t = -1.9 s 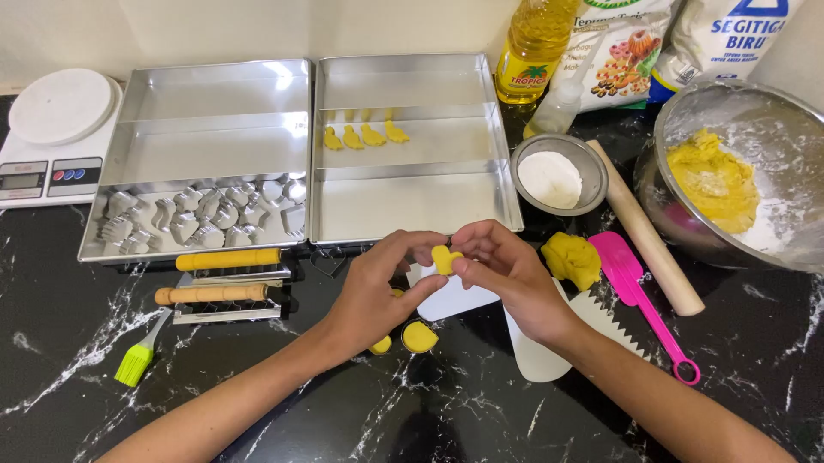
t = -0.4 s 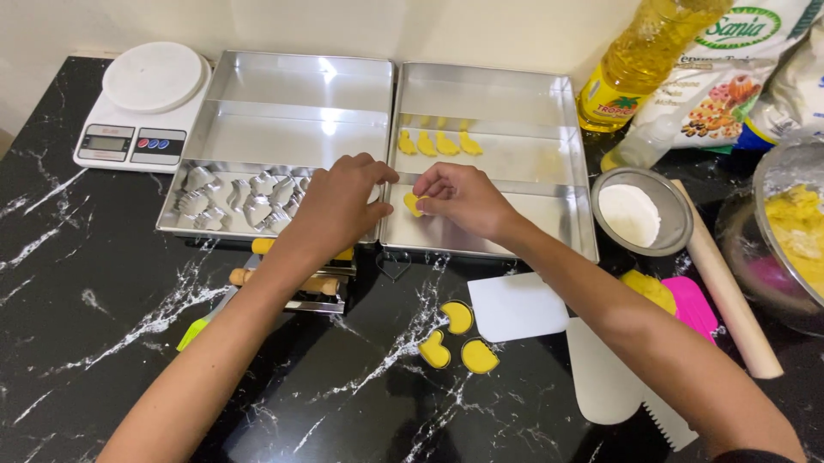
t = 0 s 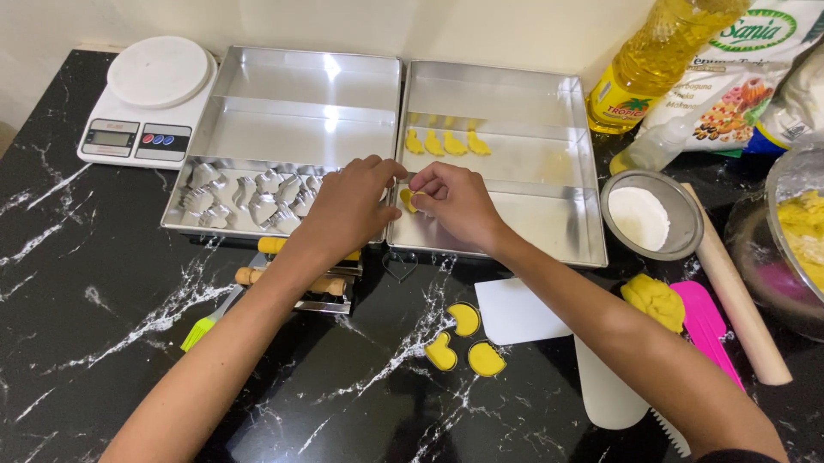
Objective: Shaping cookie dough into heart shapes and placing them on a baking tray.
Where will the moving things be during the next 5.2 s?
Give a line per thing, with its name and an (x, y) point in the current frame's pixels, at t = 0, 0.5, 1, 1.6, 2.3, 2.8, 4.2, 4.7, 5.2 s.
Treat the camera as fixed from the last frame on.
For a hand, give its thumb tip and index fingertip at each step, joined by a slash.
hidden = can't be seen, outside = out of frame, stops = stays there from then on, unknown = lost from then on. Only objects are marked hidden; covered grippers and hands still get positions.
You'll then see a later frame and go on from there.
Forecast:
left hand: (397, 215)/(403, 176) (396, 217)/(405, 181) (393, 215)/(405, 180) (397, 218)/(403, 184) (404, 228)/(409, 201) (414, 232)/(411, 217) (449, 262)/(453, 250) (452, 263)/(447, 252) (455, 263)/(444, 256)
right hand: (414, 200)/(416, 190) (410, 197)/(411, 186) (411, 218)/(418, 181) (410, 209)/(414, 189) (446, 212)/(436, 196) (452, 228)/(438, 207) (530, 267)/(522, 260) stops

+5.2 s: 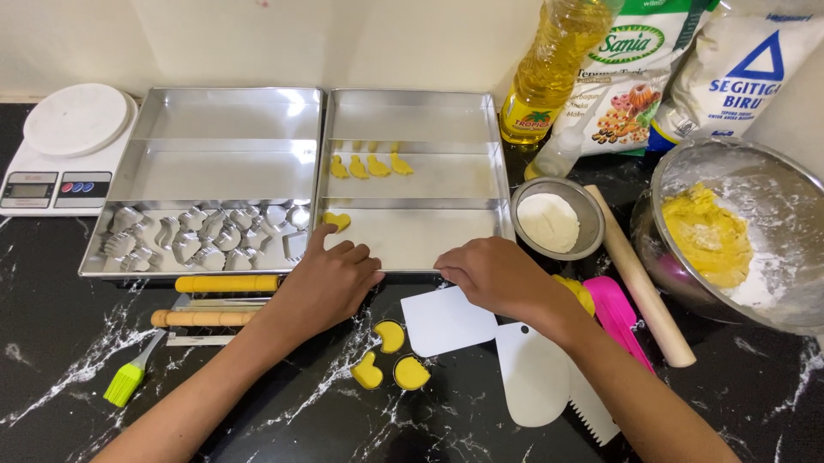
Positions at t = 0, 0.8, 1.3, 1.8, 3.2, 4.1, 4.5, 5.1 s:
crescent metal cookie cutter: (390, 336) (390, 336) (390, 336) (390, 336) (390, 336) (385, 330) (385, 328) (365, 301)
left hand: (378, 278)/(369, 273) (381, 274)/(376, 267) (381, 273)/(378, 263) (384, 272)/(386, 257) (391, 351)/(384, 319) (383, 357)/(386, 314) (378, 352)/(382, 317) (368, 317)/(368, 287)
right hand: (446, 273)/(444, 270) (443, 272)/(440, 268) (441, 273)/(439, 264) (447, 278)/(435, 267) (472, 351)/(444, 286) (468, 344)/(463, 293) stops

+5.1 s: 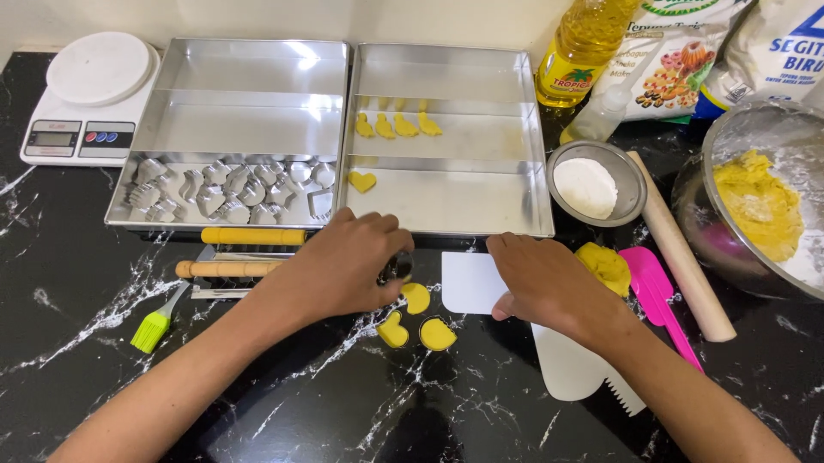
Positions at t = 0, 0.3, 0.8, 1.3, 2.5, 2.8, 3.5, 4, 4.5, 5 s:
white rectangular dough scraper: (479, 283) (486, 285) (493, 292) (495, 266) (475, 304) (475, 304) (475, 304) (475, 304) (475, 304) (486, 287)
crescent metal cookie cutter: (397, 268) hidden hidden hidden hidden (413, 251) hidden hidden hidden (319, 203)
heart metal cookie cutter: hidden hidden hidden hidden hidden (330, 226) (280, 183) (261, 173) hidden hidden
left hand: (399, 283)/(400, 253) (385, 277)/(383, 248) (380, 263)/(391, 233) (403, 305)/(417, 284) (336, 265)/(341, 261) (313, 240)/(308, 245) (288, 195)/(282, 185) (273, 183)/(259, 184) (377, 255)/(371, 247) (410, 289)/(423, 277)
right hand: (501, 313)/(503, 264) (500, 322)/(508, 257) (499, 304)/(516, 269) (493, 262)/(492, 235) (446, 275)/(453, 249) (405, 269)/(413, 251) (390, 243)/(404, 244) (335, 185)/(344, 184) (431, 252)/(434, 231) (502, 325)/(508, 266)

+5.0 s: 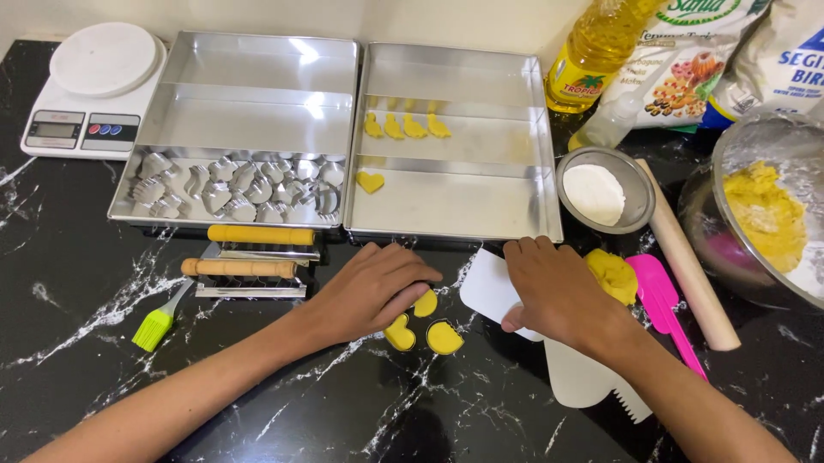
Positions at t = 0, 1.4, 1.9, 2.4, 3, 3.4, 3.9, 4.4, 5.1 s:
white rectangular dough scraper: (497, 292) (625, 199) (662, 169) (626, 186) (630, 176) (631, 174) (633, 176) (657, 185) (599, 234)
left hand: (422, 292)/(434, 281) (432, 274)/(440, 256) (443, 252)/(446, 233) (443, 251)/(445, 232) (443, 252)/(447, 234) (445, 252)/(447, 234) (444, 252)/(448, 234) (444, 250)/(447, 234) (432, 266)/(437, 251)
right hand: (511, 330)/(518, 271) (608, 195)/(610, 185) (650, 157)/(652, 139) (616, 175)/(618, 159) (620, 165)/(621, 152) (620, 165)/(622, 150) (621, 166)/(625, 150) (650, 177)/(654, 160) (609, 217)/(606, 213)

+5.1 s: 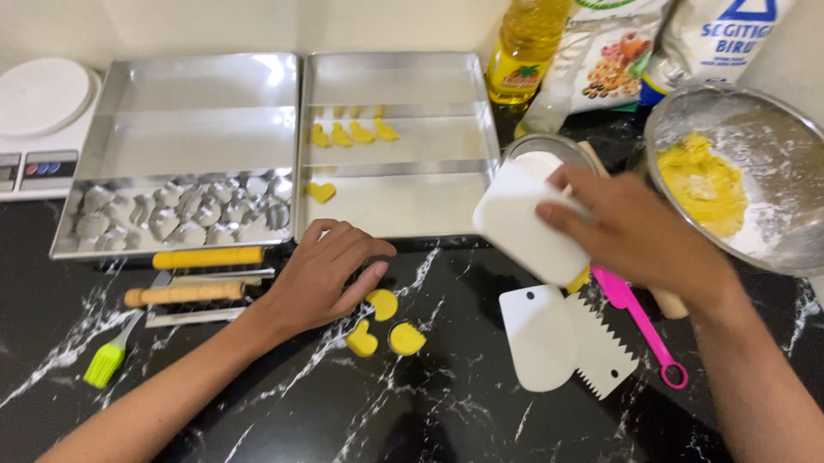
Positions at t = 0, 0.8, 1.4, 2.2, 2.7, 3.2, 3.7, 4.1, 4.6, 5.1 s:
white rectangular dough scraper: (532, 223) (446, 284) (431, 286) (425, 284) (448, 291) (435, 291) (427, 286) (421, 283) (417, 278) (444, 277)
left hand: (382, 269)/(387, 254) (370, 298)/(380, 284) (368, 293)/(376, 280) (362, 283)/(369, 276) (367, 295)/(377, 285) (367, 296)/(376, 290) (363, 288)/(372, 279) (359, 283)/(363, 284) (357, 282)/(360, 283) (368, 293)/(377, 284)
right hand: (543, 205)/(544, 202) (444, 269)/(465, 274) (433, 268)/(443, 261) (427, 267)/(437, 262) (447, 276)/(453, 273) (434, 271)/(445, 268) (430, 268)/(439, 264) (420, 267)/(431, 260) (418, 264)/(426, 257) (442, 263)/(454, 255)

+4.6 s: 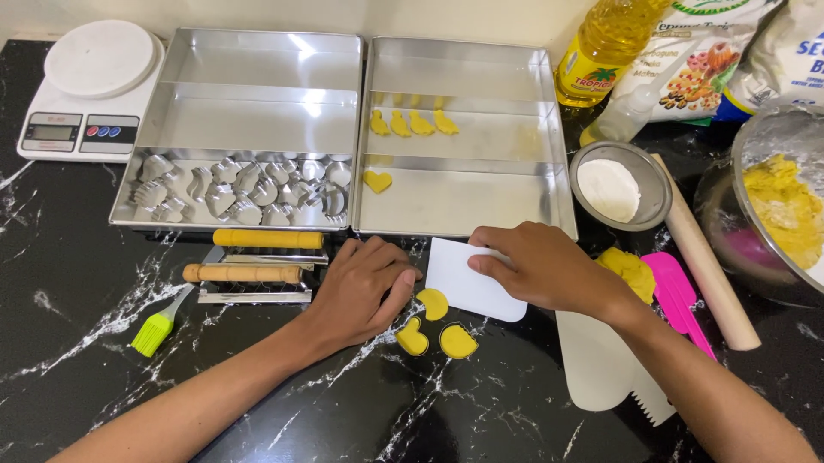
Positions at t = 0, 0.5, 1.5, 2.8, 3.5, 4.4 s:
crescent-shaped yellow dough piece: (433, 304) (433, 304) (433, 304) (436, 304) (422, 257) (460, 242)
white rectangular dough scraper: (475, 279) (502, 280) (481, 294) (484, 268) (537, 307) (543, 323)
left hand: (410, 277)/(410, 277) (421, 289)/(427, 280) (418, 284)/(424, 274) (434, 312)/(431, 297) (417, 264)/(424, 248) (454, 259)/(451, 207)
right hand: (473, 263)/(479, 255) (497, 264)/(507, 256) (477, 274)/(489, 278) (489, 266)/(496, 252) (524, 287)/(558, 289) (467, 250)/(469, 244)

